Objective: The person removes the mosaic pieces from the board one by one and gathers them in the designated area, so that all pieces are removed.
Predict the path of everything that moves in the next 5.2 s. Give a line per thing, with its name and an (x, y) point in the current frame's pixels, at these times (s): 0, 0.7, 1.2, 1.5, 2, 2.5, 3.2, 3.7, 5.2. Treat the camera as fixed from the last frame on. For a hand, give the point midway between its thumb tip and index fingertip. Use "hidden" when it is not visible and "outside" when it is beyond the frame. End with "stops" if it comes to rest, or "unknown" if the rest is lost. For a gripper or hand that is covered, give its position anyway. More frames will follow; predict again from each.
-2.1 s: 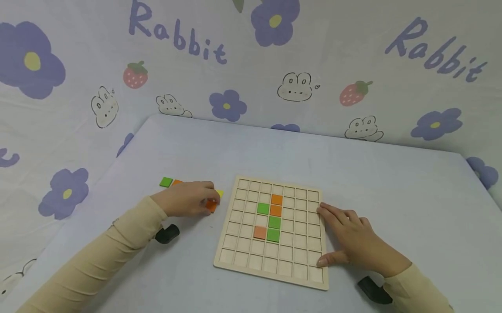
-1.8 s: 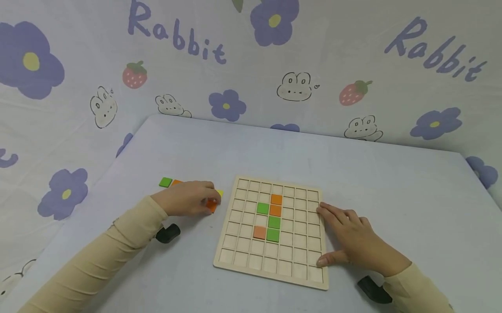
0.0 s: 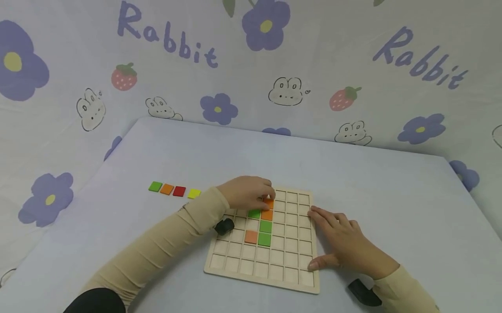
orange square tile: (268, 204) (267, 205) (264, 202) (263, 202) (261, 203) (239, 199) (195, 204) (187, 207) hidden
left hand: (274, 201) (275, 202) (271, 204) (271, 204) (267, 202) (248, 198) (208, 204) (198, 206) (247, 203)

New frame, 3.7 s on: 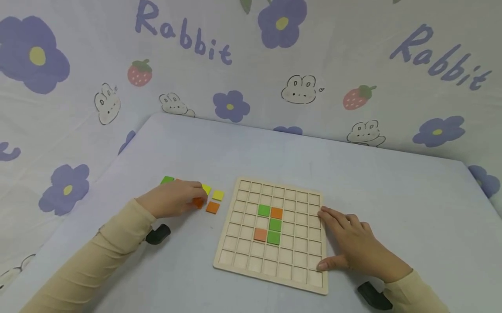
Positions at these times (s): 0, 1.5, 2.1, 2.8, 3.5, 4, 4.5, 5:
green square tile: (264, 210) (264, 210) (264, 210) (266, 211) (265, 208) (264, 207) (230, 200) (187, 197)
left hand: (209, 202) (258, 200) (269, 207) (272, 209) (273, 208) (270, 209) (239, 202) (200, 196)

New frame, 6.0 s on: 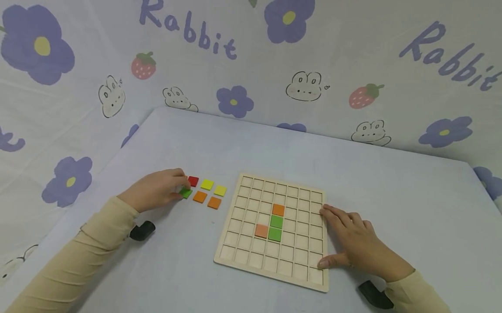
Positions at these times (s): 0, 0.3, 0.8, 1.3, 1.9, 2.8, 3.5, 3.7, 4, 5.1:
salmon orange square tile: (262, 230) (262, 230) (262, 230) (262, 230) (262, 229) (242, 220) (209, 214) (205, 215) (207, 215) hidden
left hand: (197, 192) (218, 197) (265, 223) (269, 228) (270, 226) (251, 221) (221, 214) (217, 215) (218, 216) (280, 201)

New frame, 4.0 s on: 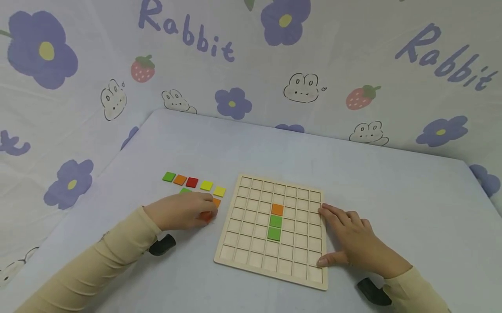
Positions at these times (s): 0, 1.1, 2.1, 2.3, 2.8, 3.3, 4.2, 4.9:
orange square tile: (277, 210) (277, 210) (279, 207) (278, 208) (271, 202) (227, 201) (193, 212) (192, 212)
left hand: (217, 217) (278, 202) (284, 209) (283, 209) (277, 205) (238, 202) (206, 212) (205, 211)

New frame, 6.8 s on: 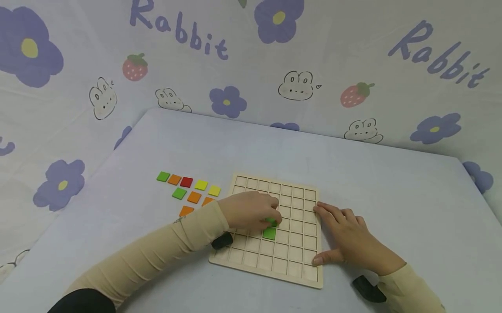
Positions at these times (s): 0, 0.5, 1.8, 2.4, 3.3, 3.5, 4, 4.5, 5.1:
green square tile: (272, 222) (270, 219) (180, 208) (172, 206) hidden hidden (173, 209) stops
left hand: (276, 219) (275, 219) (192, 210) (186, 206) (223, 206) (250, 212) (274, 228) stops

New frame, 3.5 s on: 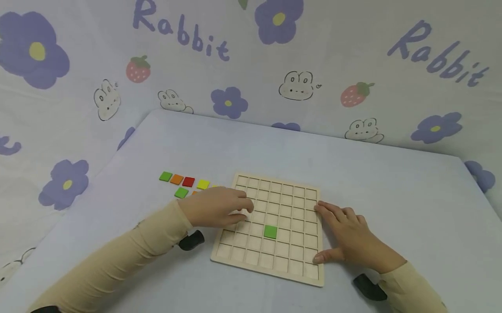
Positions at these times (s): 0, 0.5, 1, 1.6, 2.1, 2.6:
green square tile: (270, 231) (270, 231) (274, 234) (269, 232) (243, 210) (191, 194)
left hand: (251, 210) (275, 226) (276, 229) (275, 229) (249, 210) (205, 196)

